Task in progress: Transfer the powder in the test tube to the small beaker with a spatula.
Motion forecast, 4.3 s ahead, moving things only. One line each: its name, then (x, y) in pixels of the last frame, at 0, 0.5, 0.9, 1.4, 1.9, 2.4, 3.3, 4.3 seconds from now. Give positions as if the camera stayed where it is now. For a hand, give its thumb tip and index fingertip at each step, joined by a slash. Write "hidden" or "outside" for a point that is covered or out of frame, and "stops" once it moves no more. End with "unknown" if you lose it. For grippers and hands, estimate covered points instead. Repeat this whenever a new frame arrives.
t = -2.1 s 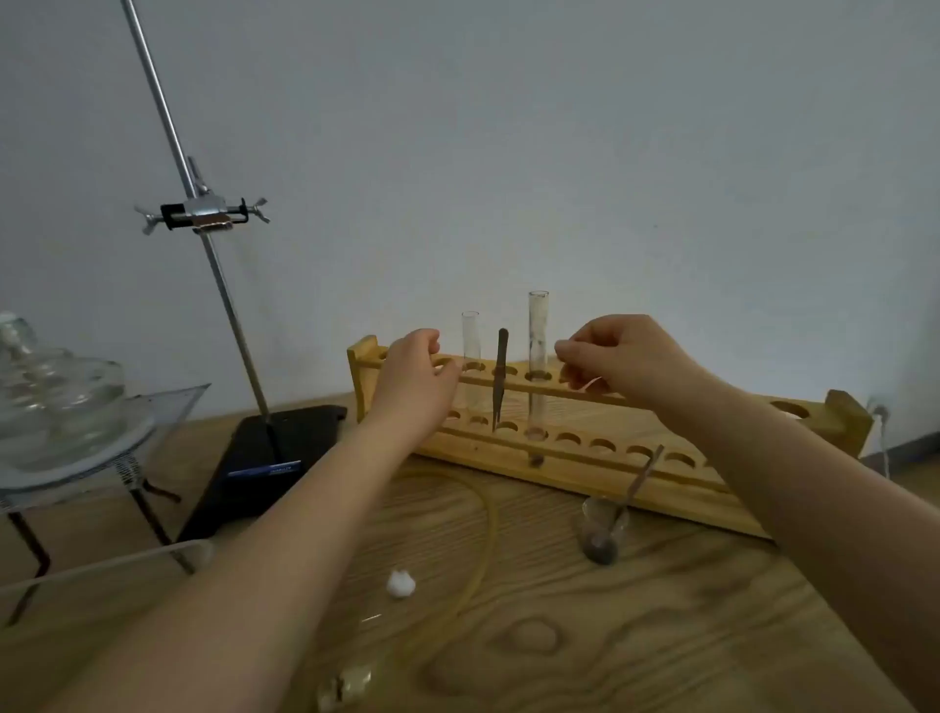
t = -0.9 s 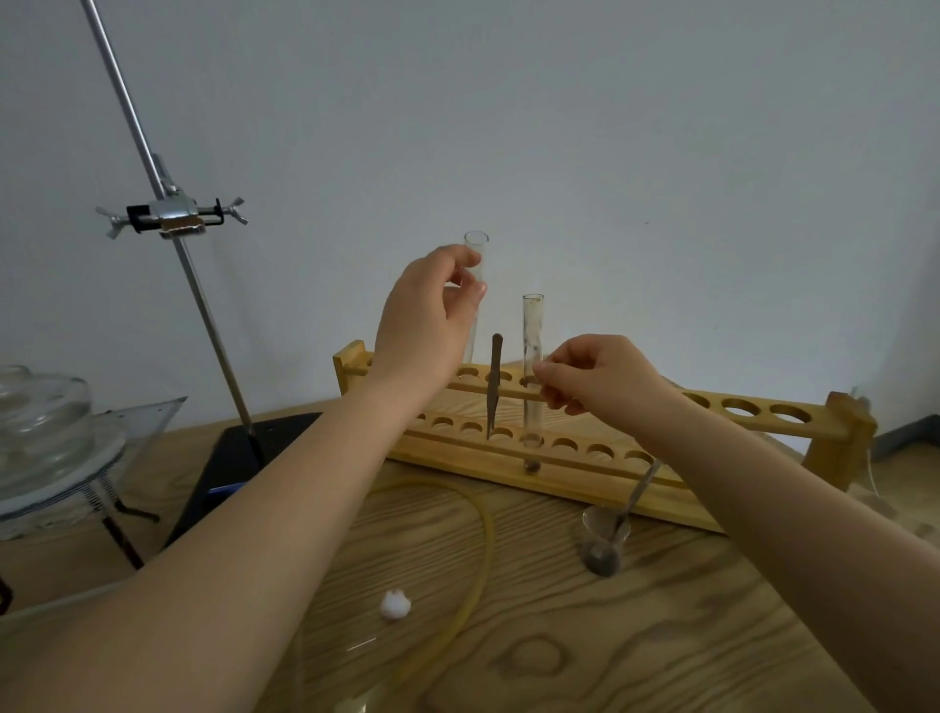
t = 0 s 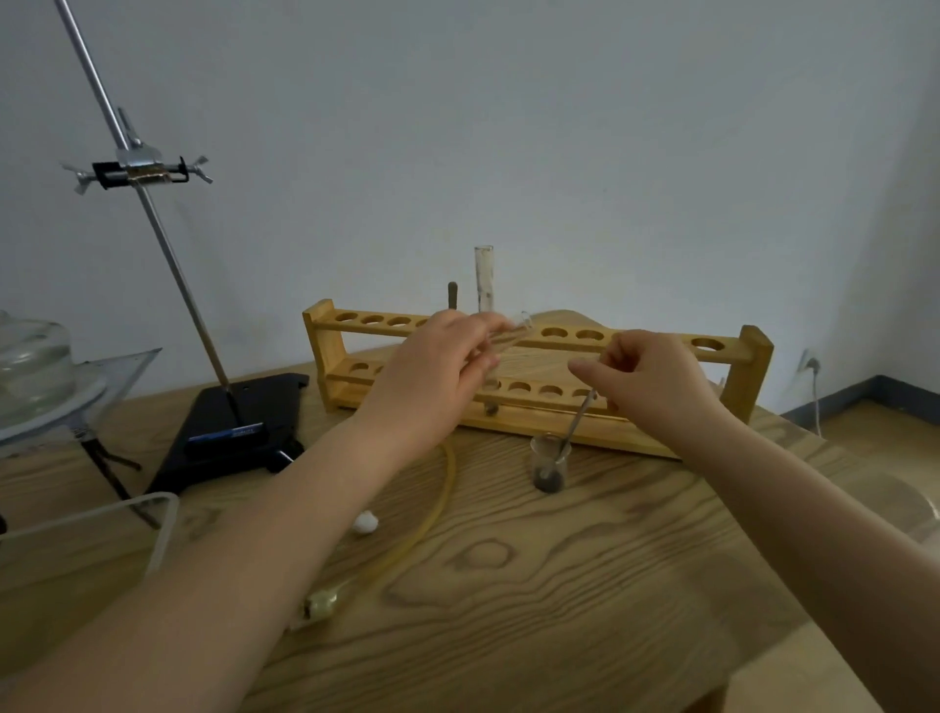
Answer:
clear glass test tube: (492, 341) (500, 403) (507, 426) (513, 430) (520, 438) (519, 439) (514, 437) (491, 428)
metal spatula: (574, 426) (570, 421) (565, 416) (568, 426) (570, 427) (563, 423) (575, 419) (586, 404)
left hand: (497, 348)/(515, 316) (505, 412)/(521, 382) (517, 432)/(530, 400) (550, 455)/(541, 400) (553, 471)/(540, 424) (548, 472)/(538, 426) (547, 468)/(535, 421) (507, 422)/(508, 417)
right hand: (570, 355)/(598, 377) (563, 398)/(574, 404) (564, 399)/(564, 406) (570, 411)/(571, 423) (571, 409)/(572, 418) (562, 406)/(567, 421) (586, 391)/(581, 409) (605, 386)/(599, 393)

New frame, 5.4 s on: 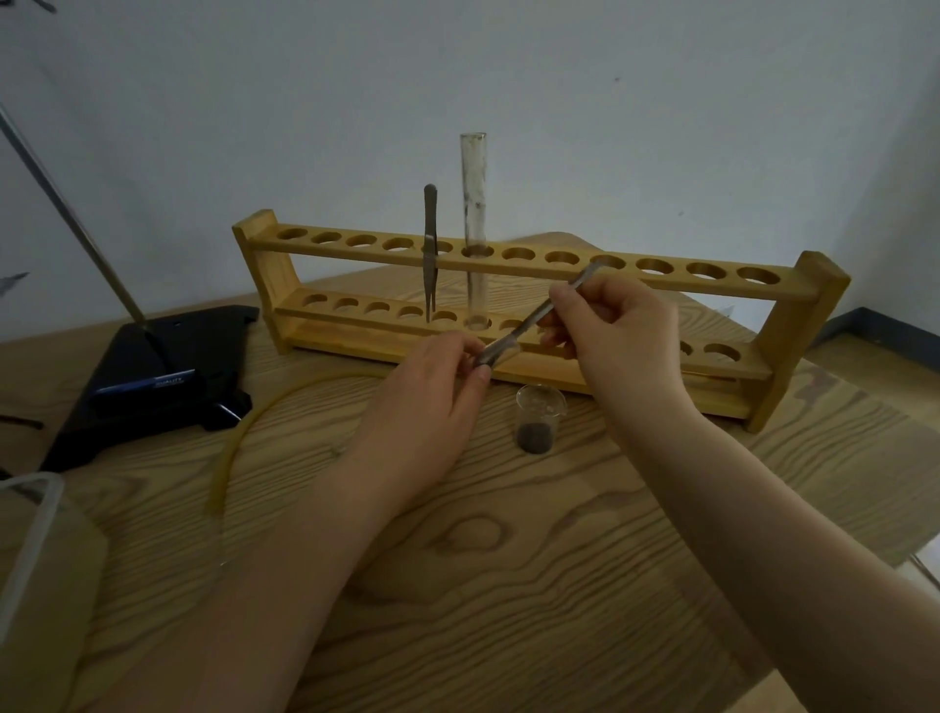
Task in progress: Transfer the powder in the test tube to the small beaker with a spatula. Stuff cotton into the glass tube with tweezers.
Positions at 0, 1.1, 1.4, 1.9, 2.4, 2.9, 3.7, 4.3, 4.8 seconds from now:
clear glass test tube: (467, 368) (451, 354) (452, 352) (453, 351) (446, 344) (379, 336) (305, 319) (284, 333) (257, 379)
metal spatula: (538, 315) (568, 308) (547, 350) (551, 370) (525, 387) stops
metal tweezers: (430, 253) (430, 253) (430, 253) (430, 253) (430, 253) (430, 253) (433, 251) (365, 227) (364, 405)
left hand: (490, 363)/(494, 345) (460, 353)/(463, 322) (462, 354)/(464, 321) (466, 355)/(466, 319) (459, 346)/(460, 311) (395, 344)/(397, 309) (318, 330)/(322, 297) (287, 348)/(296, 314) (271, 390)/(281, 347)
right hand: (561, 281)/(551, 296) (589, 265)/(582, 272) (553, 317)/(548, 326) (548, 333)/(555, 313) (547, 323)/(569, 275) (486, 298)/(491, 274) (422, 231)/(430, 241) (354, 203)/(362, 219) (363, 383)/(365, 389)

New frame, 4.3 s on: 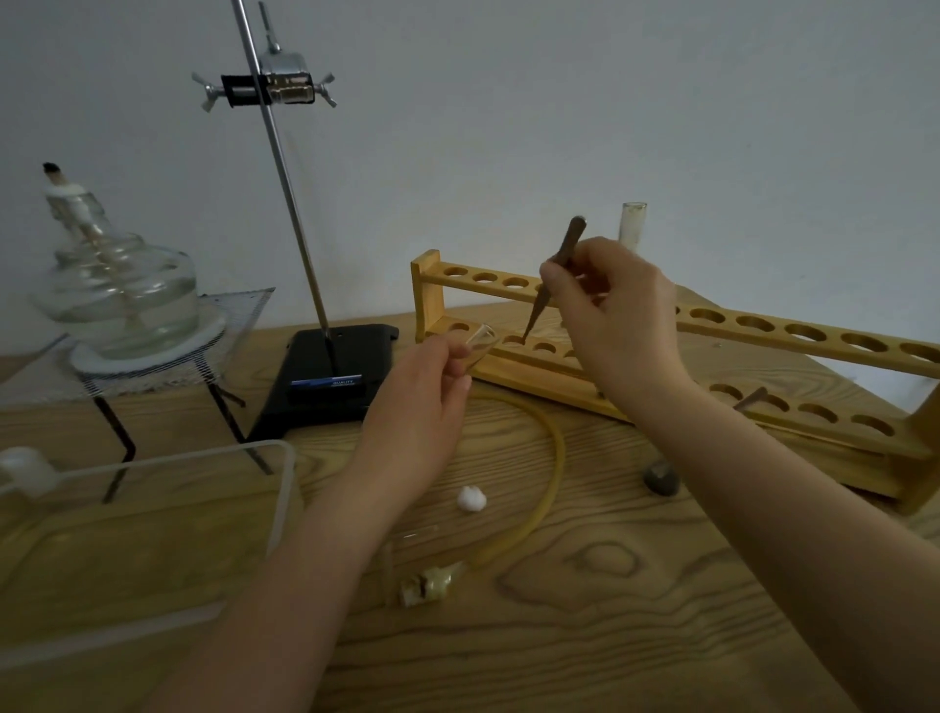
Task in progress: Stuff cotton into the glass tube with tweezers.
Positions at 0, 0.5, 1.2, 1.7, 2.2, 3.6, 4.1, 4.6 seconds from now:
clear glass test tube: (464, 356) (441, 391) (413, 434) (409, 437) (408, 440) (418, 450) stops
metal tweezers: (554, 278) (523, 425) (506, 458) (526, 451) (568, 405) (547, 402) (557, 397) (558, 396)
white cotton ball: (472, 498) (472, 498) (466, 507) (475, 504) (498, 440) (477, 433) (473, 429) (471, 426)
left hand: (467, 368)/(475, 341) (451, 401)/(461, 367) (446, 426)/(456, 387) (448, 429)/(458, 390) (451, 432)/(459, 395) (466, 444)/(476, 409) (461, 441)/(473, 403) (461, 439)/(471, 403)
right hand: (550, 258)/(550, 270) (525, 406)/(528, 411) (500, 446)/(508, 441) (522, 434)/(529, 428) (572, 389)/(581, 382) (550, 387)/(562, 383) (568, 380)/(576, 375) (571, 379)/(579, 374)

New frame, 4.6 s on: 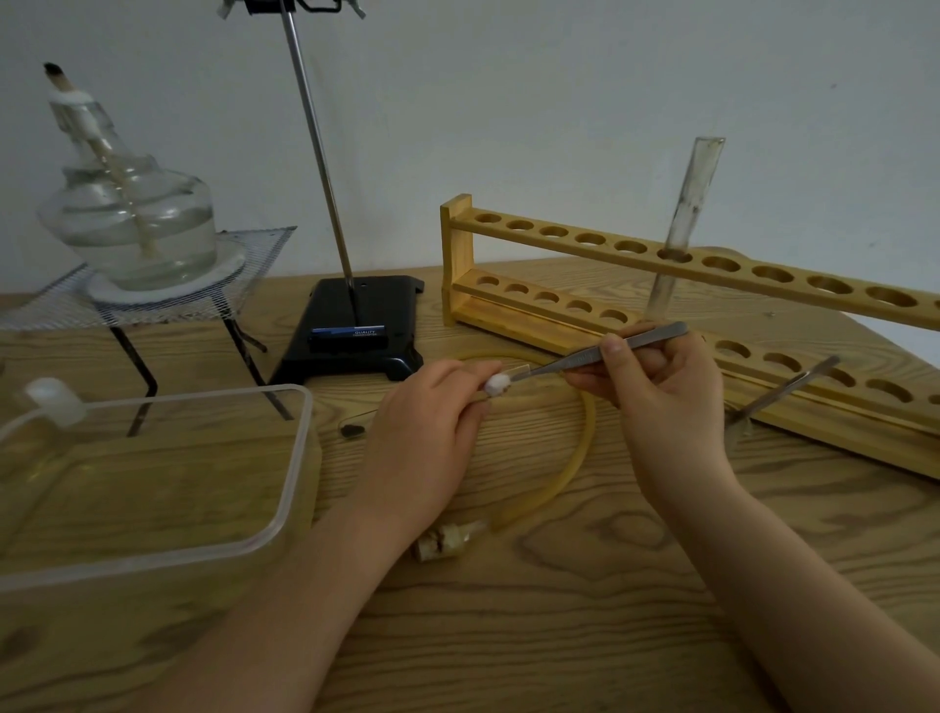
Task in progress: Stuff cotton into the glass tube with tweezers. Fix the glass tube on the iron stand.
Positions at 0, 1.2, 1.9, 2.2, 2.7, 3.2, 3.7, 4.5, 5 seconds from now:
clear glass test tube: (438, 403) (419, 395) (445, 364) (446, 360) (443, 363) (431, 371) (418, 382) (412, 391) (426, 373)
metal tweezers: (596, 353) (575, 380) (607, 196) (600, 212) (587, 237) (587, 238) (588, 230) stops
white cotton ball: (496, 384) (476, 369) (499, 333) (505, 327) (495, 329) (478, 333) (462, 340) (456, 349) (465, 332)
yellow rubber hose with stopper: (589, 412) (589, 412) (589, 412) (589, 412) (589, 412) (589, 412) (589, 412) (585, 403) (516, 327)
left hand: (486, 395)/(498, 358) (468, 385)/(474, 343) (489, 348)/(500, 303) (497, 343)/(507, 296) (492, 344)/(501, 300) (475, 348)/(483, 306) (460, 357)/(472, 317) (447, 372)/(464, 330) (463, 345)/(476, 306)
right hand: (611, 336)/(620, 331) (552, 385)/(549, 362) (607, 188)/(598, 180) (603, 195)/(597, 189) (594, 213)/(599, 194) (573, 244)/(609, 161) (482, 398)/(470, 381) (451, 527)/(441, 496) (527, 337)/(516, 335)

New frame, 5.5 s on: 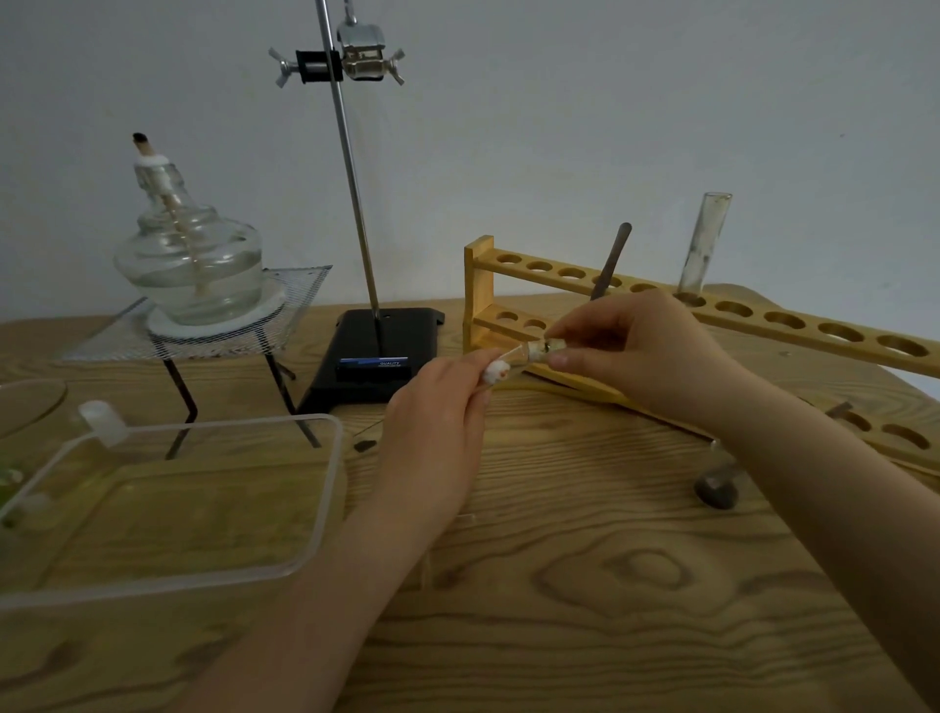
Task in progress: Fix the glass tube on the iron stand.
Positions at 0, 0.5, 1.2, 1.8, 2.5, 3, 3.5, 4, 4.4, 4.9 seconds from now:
clear glass test tube: (445, 400) (443, 414) (447, 421) (447, 421) (444, 415) (450, 403) (465, 361) (467, 185) (486, 93) (485, 50)
white cotton ball: (495, 370) (502, 391) (508, 402) (510, 402) (498, 390) (500, 374) (519, 323) (558, 156) (578, 76) (573, 41)
yellow rubber hose with stopper: (551, 348) (546, 373) (542, 390) (543, 389) (529, 374) (657, 326) (680, 272) (601, 342) (623, 325) (624, 311)
left hand: (489, 381)/(501, 344) (497, 401)/(506, 366) (514, 404)/(515, 383) (516, 406)/(516, 385) (505, 393)/(512, 367) (511, 381)/(507, 341) (518, 332)/(511, 280) (392, 203)/(387, 129) (315, 81)/(311, 3) (400, 64)/(374, 6)
right hand: (544, 355)/(538, 338) (544, 376)/(529, 349) (540, 381)/(534, 376) (541, 377)/(536, 383) (537, 366)/(536, 354) (514, 377)/(521, 370) (543, 298)/(530, 302) (597, 129)/(570, 151) (608, 42)/(594, 59) (606, 7)/(592, 29)

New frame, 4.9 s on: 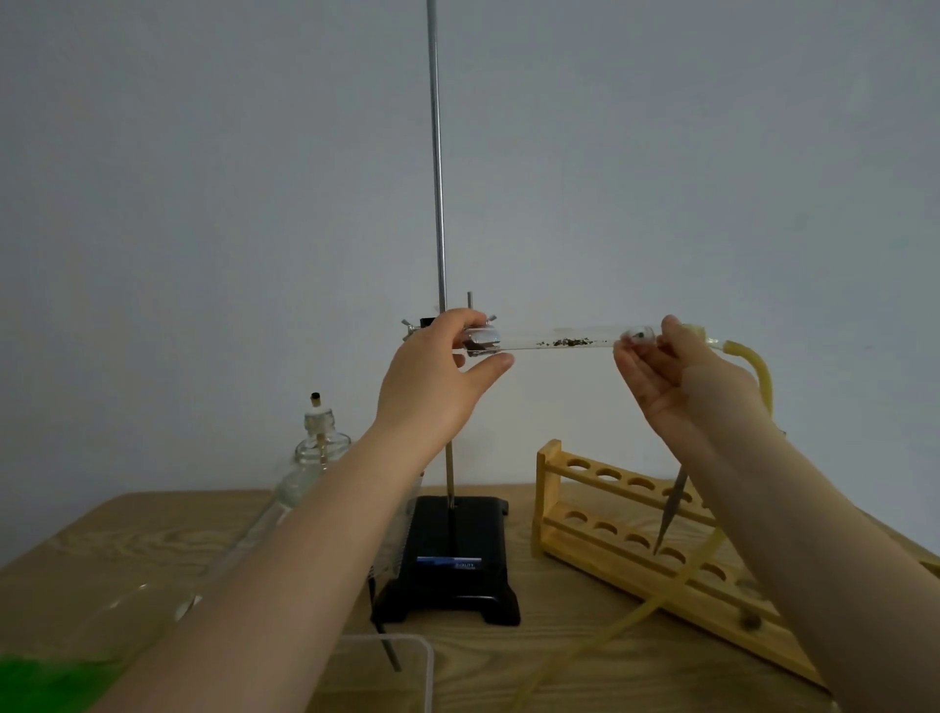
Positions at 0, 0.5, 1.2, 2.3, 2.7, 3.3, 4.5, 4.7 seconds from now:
clear glass test tube: (570, 338) (585, 331) (568, 337) (500, 338) (479, 340) (461, 343) stops
white cotton ball: (637, 337) (651, 334) (639, 338) (546, 332) (528, 337) stops
yellow rubber hose with stopper: (708, 547) (707, 545) (705, 550) (688, 423) (679, 431) stops
left hand: (510, 351)/(491, 313) (492, 344)/(482, 318) (484, 348)/(475, 317) (485, 352)/(477, 312) (477, 353)/(473, 316) (468, 346)/(465, 321) (463, 310)/(477, 316) (455, 313)/(479, 317)
right hand: (661, 319)/(652, 332) (673, 316)/(662, 329) (661, 323)/(649, 331) (571, 319)/(550, 325) (553, 322)/(536, 325) (451, 314)/(472, 378) (451, 330)/(489, 369) (450, 331)/(490, 367)

